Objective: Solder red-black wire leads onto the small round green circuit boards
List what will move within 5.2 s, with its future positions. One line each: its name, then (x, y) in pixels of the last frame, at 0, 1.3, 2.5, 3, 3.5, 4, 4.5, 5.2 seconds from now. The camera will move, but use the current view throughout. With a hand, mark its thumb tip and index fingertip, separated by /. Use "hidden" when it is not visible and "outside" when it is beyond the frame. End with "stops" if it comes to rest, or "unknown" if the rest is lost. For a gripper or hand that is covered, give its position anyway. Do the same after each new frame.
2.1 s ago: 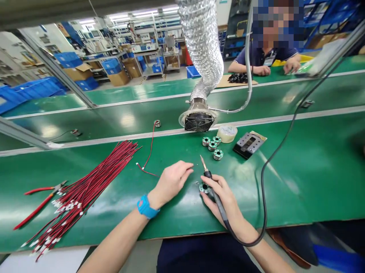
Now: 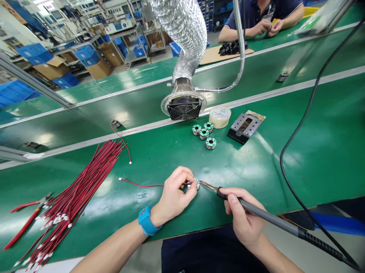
soldering iron: (241, 202) (208, 145) hidden (203, 157) (204, 166) (210, 170) (204, 174) (238, 199)
round green circuit board: (195, 184) (195, 186) (96, 107) (84, 118) stops
round green circuit board: (210, 143) hidden hidden (200, 161) (199, 168) (202, 171) (197, 175) (195, 176)
red-black wire lead: (149, 186) (142, 191) hidden (106, 139) stops
red-black wire lead: hidden hidden hidden hidden (83, 171) (134, 187) (141, 190) (144, 185)
left hand: (194, 182)/(195, 187) (193, 181)/(192, 187) (142, 113)/(136, 114) (94, 152)/(92, 155) (107, 147)/(113, 142) (182, 162)/(184, 164) (192, 172)/(193, 177) (194, 175)/(194, 180)
right hand: (230, 195)/(220, 192) (209, 148)/(195, 143) unknown

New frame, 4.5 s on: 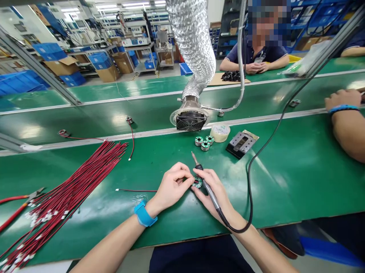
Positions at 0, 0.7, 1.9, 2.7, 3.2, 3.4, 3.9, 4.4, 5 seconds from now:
soldering iron: (205, 181) (235, 207) (237, 203) (236, 201) (233, 199) (233, 198) (227, 151) (244, 148) (246, 112)
round green circuit board: (197, 183) (196, 183) (196, 183) (195, 183) (194, 184) (195, 183) (194, 183) (185, 177) (150, 112)
red-black wire lead: (145, 191) (149, 187) (150, 185) (151, 185) (150, 185) (150, 185) (147, 187) (141, 181) (129, 116)
left hand: (195, 178)/(194, 184) (195, 182)/(195, 186) (195, 181)/(195, 185) (194, 181)/(194, 185) (194, 180)/(193, 185) (194, 180)/(193, 185) (193, 179)/(193, 185) (187, 179)/(186, 174) (151, 109)/(150, 112)
right hand: (196, 187)/(193, 170) (230, 202)/(220, 198) (229, 197)/(221, 193) (228, 197)/(220, 192) (229, 195)/(221, 190) (227, 195)/(219, 188) (225, 145)/(219, 137) (234, 141)/(229, 134) (238, 109)/(239, 102)

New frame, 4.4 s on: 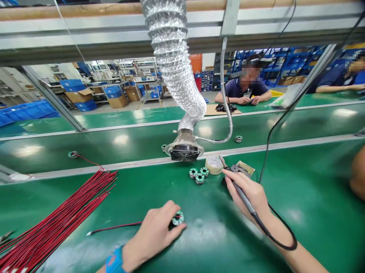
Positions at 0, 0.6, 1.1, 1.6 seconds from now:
soldering iron: (237, 187) (239, 142) (231, 142) (258, 154)
round green circuit board: (177, 218) (148, 141) (139, 144) (139, 144)
round green circuit board: (238, 140) hidden hidden (252, 150)
round green circuit board: (165, 148) (165, 148) (158, 155) (151, 162)
red-black wire lead: (127, 225) (127, 145) (127, 142) (127, 142)
left hand: (179, 221)/(178, 214) (149, 139)/(148, 141) (159, 149)/(157, 147) (157, 163)/(150, 163)
right hand: (228, 179)/(221, 171) (232, 140)/(232, 133) (227, 141)/(225, 135) (248, 153)/(247, 144)

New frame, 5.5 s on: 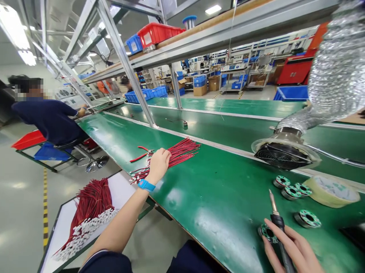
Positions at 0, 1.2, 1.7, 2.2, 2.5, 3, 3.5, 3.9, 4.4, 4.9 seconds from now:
soldering iron: hidden (296, 253) (315, 272) (287, 250) (284, 246) (317, 270) outside outside outside outside
round green circuit board: hidden (274, 237) (278, 237) (272, 235) (267, 232) (262, 229) stops
red-black wire lead: hidden (201, 204) (217, 211) (203, 201) (197, 210) (206, 212) (208, 211) (209, 210) (211, 208) (214, 206)
left hand: (170, 156)/(171, 158) (264, 223)/(259, 228) (278, 251)/(264, 259) (252, 220)/(248, 228) (253, 222)/(251, 229) (264, 228)/(262, 233) (261, 226)/(261, 231) stops

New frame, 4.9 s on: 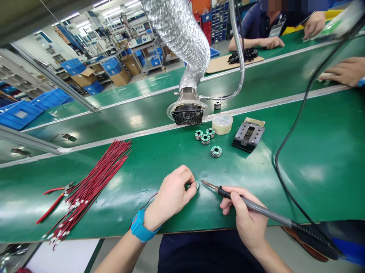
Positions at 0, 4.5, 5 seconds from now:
round green circuit board: (194, 185) (117, 124) (117, 124)
round green circuit board: (217, 105) (169, 143) (205, 155)
red-black wire lead: (149, 200) (106, 120) (106, 120)
left hand: (192, 183)/(193, 188) (175, 143)/(172, 141) (212, 163)/(203, 146)

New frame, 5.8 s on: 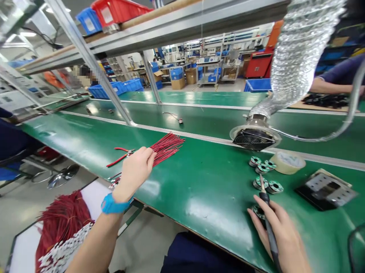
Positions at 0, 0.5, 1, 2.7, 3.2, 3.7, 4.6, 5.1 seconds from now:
soldering iron: (268, 216) (280, 231) (284, 232) outside outside outside outside (334, 270)
round green circuit board: (259, 212) (266, 218) (268, 219) (252, 217) stops
red-black wire lead: hidden (207, 191) (197, 192) (205, 206) (207, 206) (207, 205) (212, 200) (207, 199)
left hand: (154, 153)/(152, 159) (175, 184)/(174, 187) (246, 206)/(244, 207) (251, 216)/(252, 221) (250, 216)/(251, 221) stops
right hand: (254, 213)/(255, 194) (264, 222)/(265, 205) (268, 223)/(269, 207) (311, 267)/(293, 250) (304, 270)/(288, 254) (312, 270)/(290, 252) (303, 264)/(287, 249) (318, 254)/(303, 240)

